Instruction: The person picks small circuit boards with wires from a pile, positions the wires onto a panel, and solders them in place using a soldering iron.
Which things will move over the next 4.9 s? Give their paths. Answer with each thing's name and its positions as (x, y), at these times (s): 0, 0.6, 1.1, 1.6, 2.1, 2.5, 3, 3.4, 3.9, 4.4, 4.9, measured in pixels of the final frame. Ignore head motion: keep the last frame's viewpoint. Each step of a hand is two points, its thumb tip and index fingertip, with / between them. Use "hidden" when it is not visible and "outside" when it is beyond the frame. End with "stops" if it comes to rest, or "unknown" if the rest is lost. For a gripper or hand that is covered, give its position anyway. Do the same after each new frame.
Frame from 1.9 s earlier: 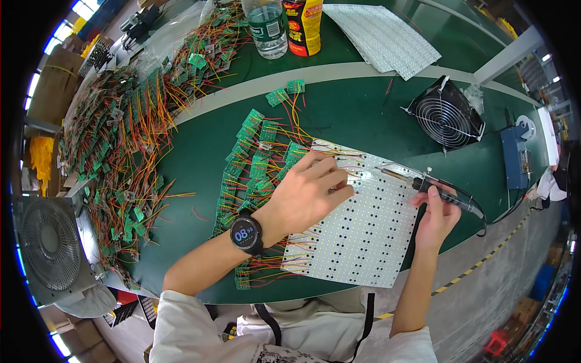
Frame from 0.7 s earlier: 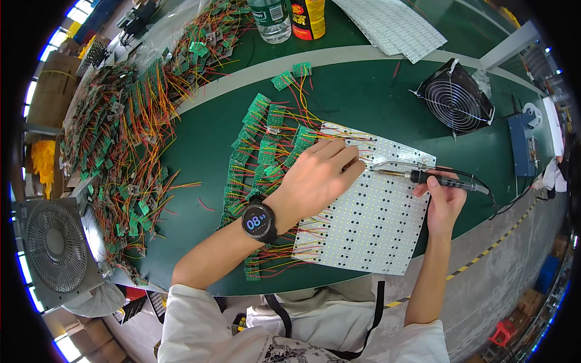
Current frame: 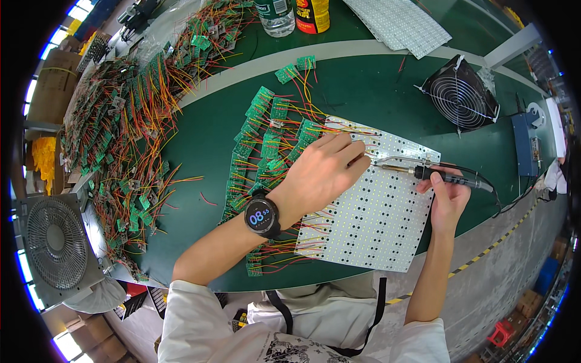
soldering iron: (440, 174) (443, 172) (441, 164) (439, 160) (437, 160) (438, 161) (439, 161) (441, 163) (445, 167) (444, 167) (438, 170)
small green circuit board with wires: hidden hidden hidden hidden (160, 171) (187, 203) (195, 220) (238, 213) (326, 170) hidden hidden
left hand: (353, 171)/(361, 160) (354, 168)/(361, 160) (308, 223)/(313, 208) (158, 174)/(154, 180) (180, 167)/(165, 163) (202, 202)/(193, 196) (186, 210)/(196, 207) (231, 205)/(237, 196) (356, 168)/(355, 163) (357, 171)/(356, 166) (353, 168)/(353, 165)

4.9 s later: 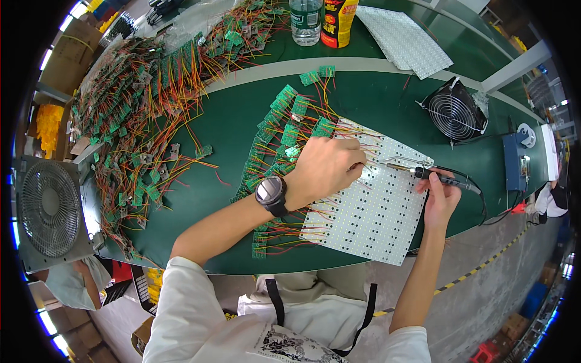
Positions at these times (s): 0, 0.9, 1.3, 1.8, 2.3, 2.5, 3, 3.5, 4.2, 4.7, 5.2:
left hand: (358, 165)/(358, 163) (356, 164)/(355, 163) (356, 164)/(355, 164) (357, 165)/(356, 164) (357, 164)/(356, 162) (357, 165)/(355, 163) (358, 164)/(354, 163) (360, 183)/(358, 170) (362, 171)/(361, 167) (368, 175)/(363, 168) (370, 176)/(361, 170)

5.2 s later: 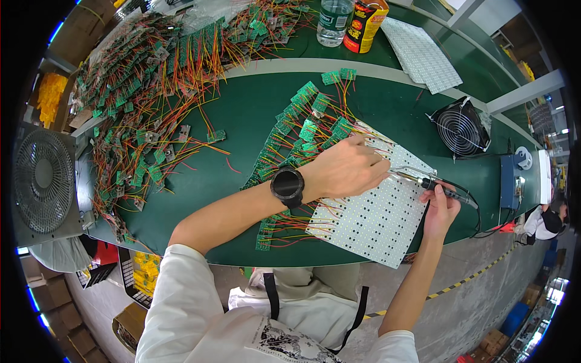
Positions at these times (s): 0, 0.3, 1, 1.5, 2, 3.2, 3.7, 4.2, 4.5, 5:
small green circuit board with wires: (217, 136) (217, 136) (217, 136) (217, 136) (217, 136) (217, 136) (217, 136) (218, 133) (217, 142) (232, 155)
left hand: (378, 179)/(370, 172) (378, 173)/(382, 168) (370, 171)/(369, 169) (370, 171)/(369, 167) (369, 171)/(369, 167) (372, 176)/(379, 165) (211, 180)/(208, 176) (211, 127)/(203, 131) (213, 135)/(210, 134) (254, 149)/(256, 136)

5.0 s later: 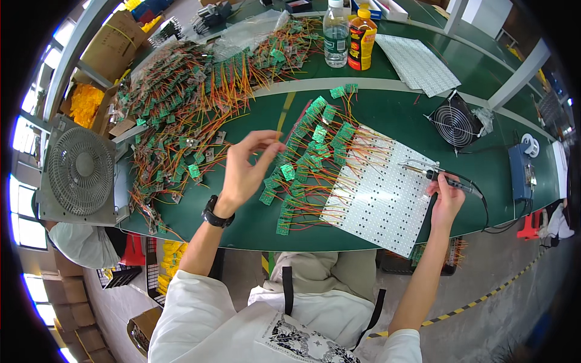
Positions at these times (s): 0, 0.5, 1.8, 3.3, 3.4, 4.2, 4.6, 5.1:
small green circuit board with wires: (260, 151) (363, 170) hidden hidden hidden hidden hidden hidden
left hand: (277, 146)/(278, 137) (378, 157)/(380, 156) (362, 174)/(369, 167) (380, 169)/(377, 172) (380, 169)/(376, 172) (378, 170)/(373, 169) stops

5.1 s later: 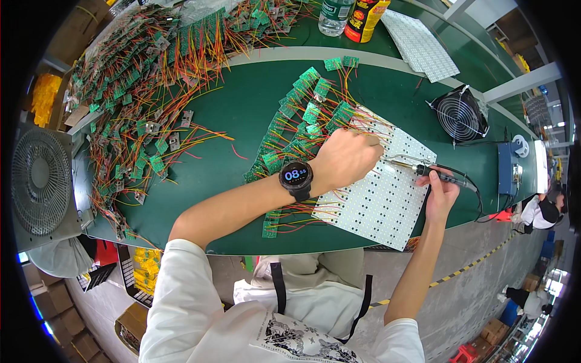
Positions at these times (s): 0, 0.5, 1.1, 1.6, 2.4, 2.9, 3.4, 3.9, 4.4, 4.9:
left hand: (375, 158)/(369, 156) (375, 157)/(368, 157) (374, 158)/(368, 155) (373, 169)/(370, 162) (370, 156)/(368, 150) (371, 157)/(369, 151) (367, 157)/(368, 151) (370, 159)/(372, 149) (214, 174)/(210, 167) (162, 168)/(155, 156)

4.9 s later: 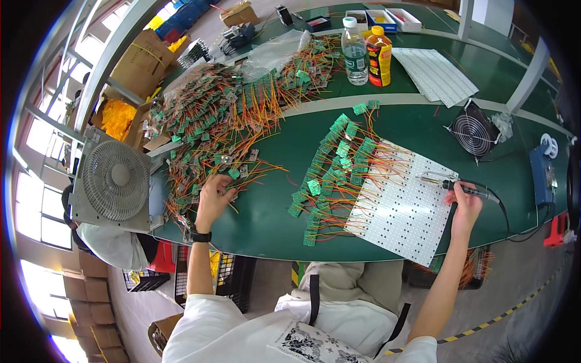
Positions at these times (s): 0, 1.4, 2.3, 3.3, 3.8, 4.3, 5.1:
small green circuit board with wires: (221, 189) (319, 237) (388, 182) hidden hidden hidden hidden
left hand: (233, 191)/(229, 181) (326, 222)/(326, 220) (400, 185)/(401, 180) (392, 187)/(392, 184) stops
right hand: (458, 184)/(456, 182) (458, 186)/(456, 184) (463, 189)/(462, 184) (451, 193)/(450, 189) stops

